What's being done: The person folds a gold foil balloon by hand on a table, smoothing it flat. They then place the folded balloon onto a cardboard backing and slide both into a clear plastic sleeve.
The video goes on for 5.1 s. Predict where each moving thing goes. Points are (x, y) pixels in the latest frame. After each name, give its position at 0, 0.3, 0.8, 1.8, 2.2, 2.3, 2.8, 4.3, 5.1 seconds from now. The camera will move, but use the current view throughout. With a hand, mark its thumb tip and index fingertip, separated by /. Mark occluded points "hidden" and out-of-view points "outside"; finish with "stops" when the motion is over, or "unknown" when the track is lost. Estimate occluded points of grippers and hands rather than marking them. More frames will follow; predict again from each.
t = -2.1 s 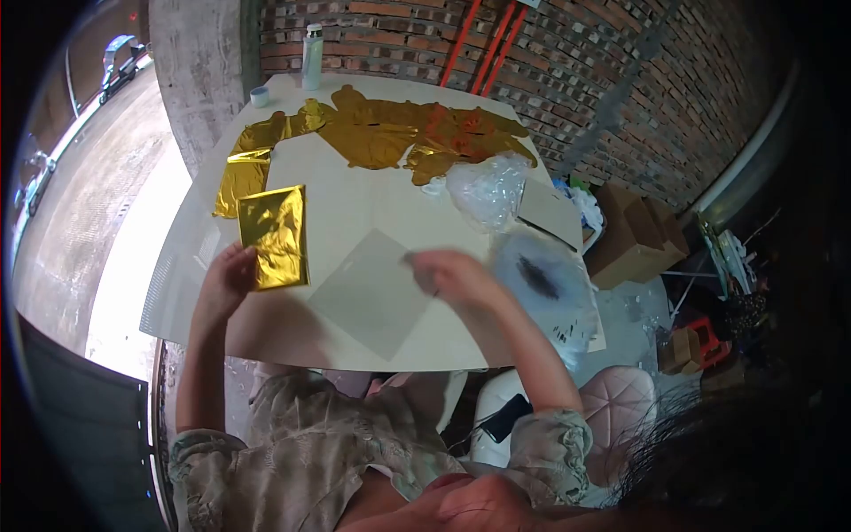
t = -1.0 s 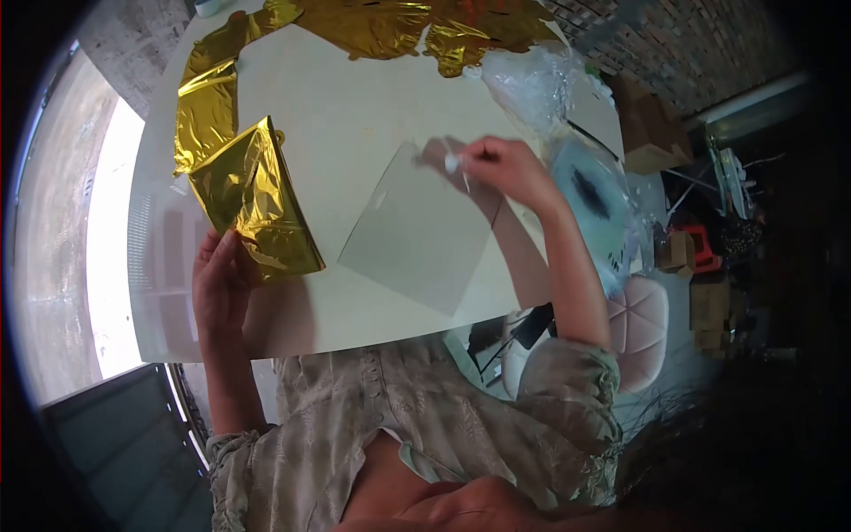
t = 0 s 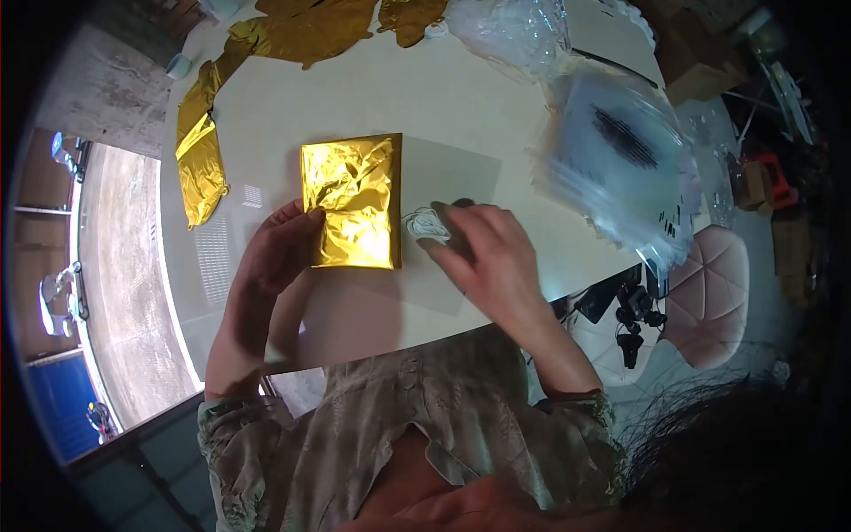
folded gold foil balloon: (354, 201) (420, 248) (425, 227) (409, 226) (409, 231) (410, 232) (410, 228) (414, 221) (404, 228)
left hand: (316, 210)/(335, 201) (370, 231)/(380, 230) (388, 224)/(386, 227) (385, 173)/(376, 181) (396, 167)/(377, 172) (400, 162)/(383, 171) (401, 161)/(389, 163) (389, 275)/(418, 187) (353, 205)/(342, 187)
right hand: (451, 242)/(456, 212) (524, 253)/(534, 227) (448, 275)/(475, 189) (423, 276)/(448, 179) unknown

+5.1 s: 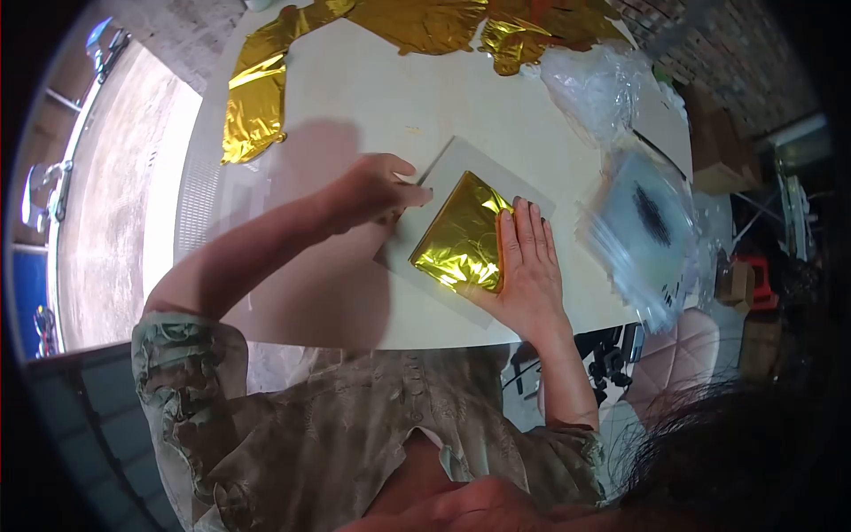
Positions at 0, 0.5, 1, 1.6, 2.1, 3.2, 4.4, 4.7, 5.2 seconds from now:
folded gold foil balloon: (464, 237) (469, 236) (421, 278) (472, 210) (454, 199) (380, 180) (372, 175) (353, 170) (296, 198)
gray cardboard backing: (467, 229) (466, 220) (432, 260) (484, 204) (448, 197) (384, 177) (375, 179) (364, 172) (312, 196)
clear plastic sleeve with printed text: hidden hidden hidden hidden hidden (642, 233) (647, 239) (642, 230) (482, 203)
left hand: (429, 200)/(412, 179) (449, 228)/(448, 204) (432, 241)/(454, 212) (346, 135)/(372, 124) (423, 219)/(435, 206) (349, 194)/(365, 177) (342, 186)/(358, 173) (322, 184)/(337, 175) (263, 220)/(280, 200)
right hand: (463, 287)/(511, 208) (474, 282)/(521, 205) (489, 260)/(488, 222) (524, 245)/(518, 229) (525, 258)/(522, 230) (651, 256)/(660, 240) (650, 277)/(650, 266) (665, 265)/(668, 259) (452, 258)/(461, 225)

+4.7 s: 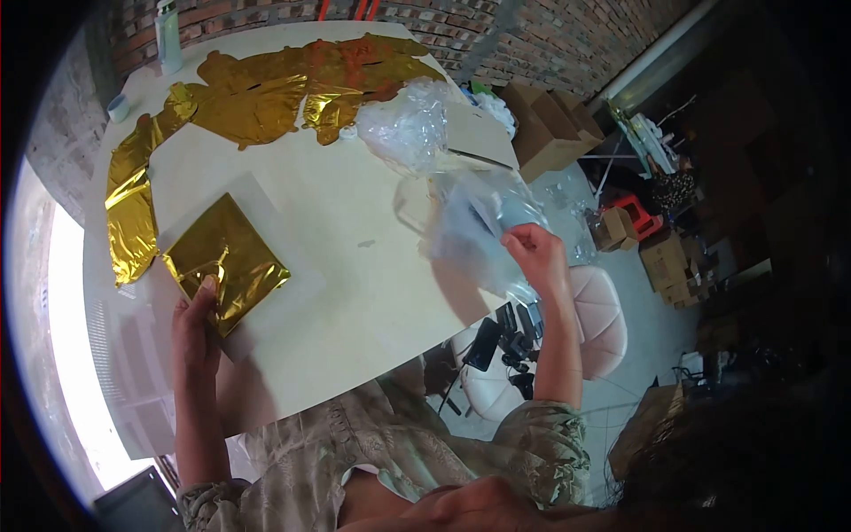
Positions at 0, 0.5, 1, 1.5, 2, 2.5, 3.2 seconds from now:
folded gold foil balloon: (226, 263) (189, 299) (205, 313) (209, 308) (209, 307) (191, 302) (216, 311)
gray cardboard backing: (234, 263) (195, 297) (212, 314) (214, 303) (212, 300) (197, 295) (222, 309)
clear plastic sleeve with printed text: (475, 226) (331, 257) (329, 277) (316, 279) (312, 275) (309, 276) (300, 289)
left hand: (205, 281)/(214, 271) (170, 324)/(177, 304) (192, 327)/(199, 318) (194, 320)/(200, 313) (195, 321)/(202, 313) (180, 318)/(187, 307) (201, 317)/(208, 313)
right hand: (506, 243)/(508, 237) (324, 309)/(321, 281) (332, 319)/(313, 295) (313, 316)/(288, 315) (305, 316)/(288, 313) (307, 312)/(294, 314) (282, 315)/(277, 317)

